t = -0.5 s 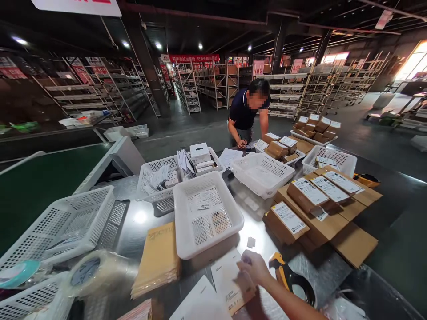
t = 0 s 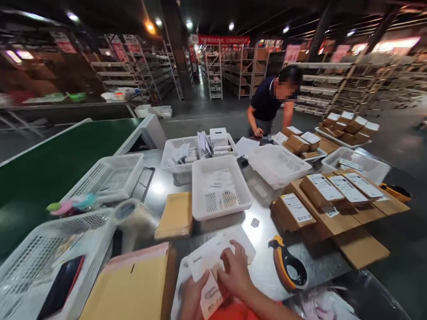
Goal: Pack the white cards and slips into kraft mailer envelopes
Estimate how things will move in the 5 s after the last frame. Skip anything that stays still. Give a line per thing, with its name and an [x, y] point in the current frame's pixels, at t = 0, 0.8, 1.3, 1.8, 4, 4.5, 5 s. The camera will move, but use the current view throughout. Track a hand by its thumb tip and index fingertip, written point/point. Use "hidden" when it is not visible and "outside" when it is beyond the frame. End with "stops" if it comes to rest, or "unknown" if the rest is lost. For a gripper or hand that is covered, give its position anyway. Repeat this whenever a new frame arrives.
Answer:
white card with orange stripe: [215, 289] [237, 274] [228, 282] [219, 288] hidden hidden [224, 275]
white printed slip: [202, 260] [199, 282] [196, 283] [206, 266] hidden hidden hidden
small kraft mailer envelope: [175, 213] [175, 213] [175, 213] [175, 213] [175, 213] [177, 249] [180, 297]
left hand: [214, 272]/[210, 261] [194, 289]/[177, 286] [188, 283]/[188, 277] [208, 274]/[205, 265] unknown
right hand: [224, 272]/[223, 262] [242, 266]/[253, 247] [233, 271]/[238, 257] [228, 276]/[229, 257] unknown

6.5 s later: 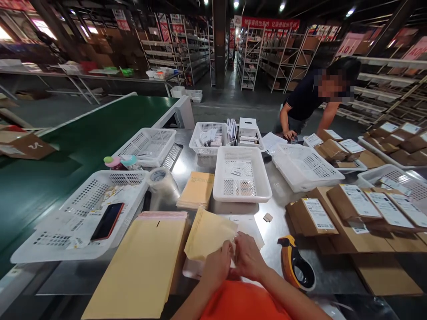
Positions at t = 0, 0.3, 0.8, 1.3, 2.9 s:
small kraft mailer envelope: [209, 236] [206, 261] [230, 259] [207, 263] [227, 246]
left hand: [228, 255]/[231, 250] [222, 239]/[222, 238] [232, 237]/[234, 245] [250, 256]/[248, 262] [211, 237]/[211, 236]
right hand: [232, 268]/[234, 243] [238, 281]/[221, 248] [248, 243]/[242, 222] [239, 259]/[243, 262] [257, 249]/[255, 241]

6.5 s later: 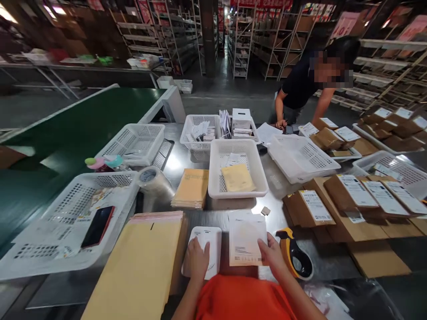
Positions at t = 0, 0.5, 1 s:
white printed cards and slips: [246, 242] [233, 222] [236, 245]
right hand: [257, 237]/[255, 234] [222, 223]/[224, 208] [249, 241]/[244, 234]

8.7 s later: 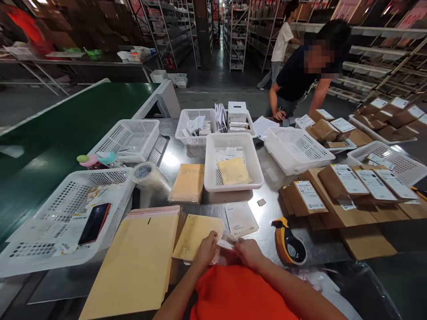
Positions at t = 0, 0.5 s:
small kraft mailer envelope: [197, 237] [203, 228]
left hand: [213, 238]/[217, 238] [228, 246]/[233, 238]
right hand: [239, 254]/[237, 252] [238, 245]/[236, 243]

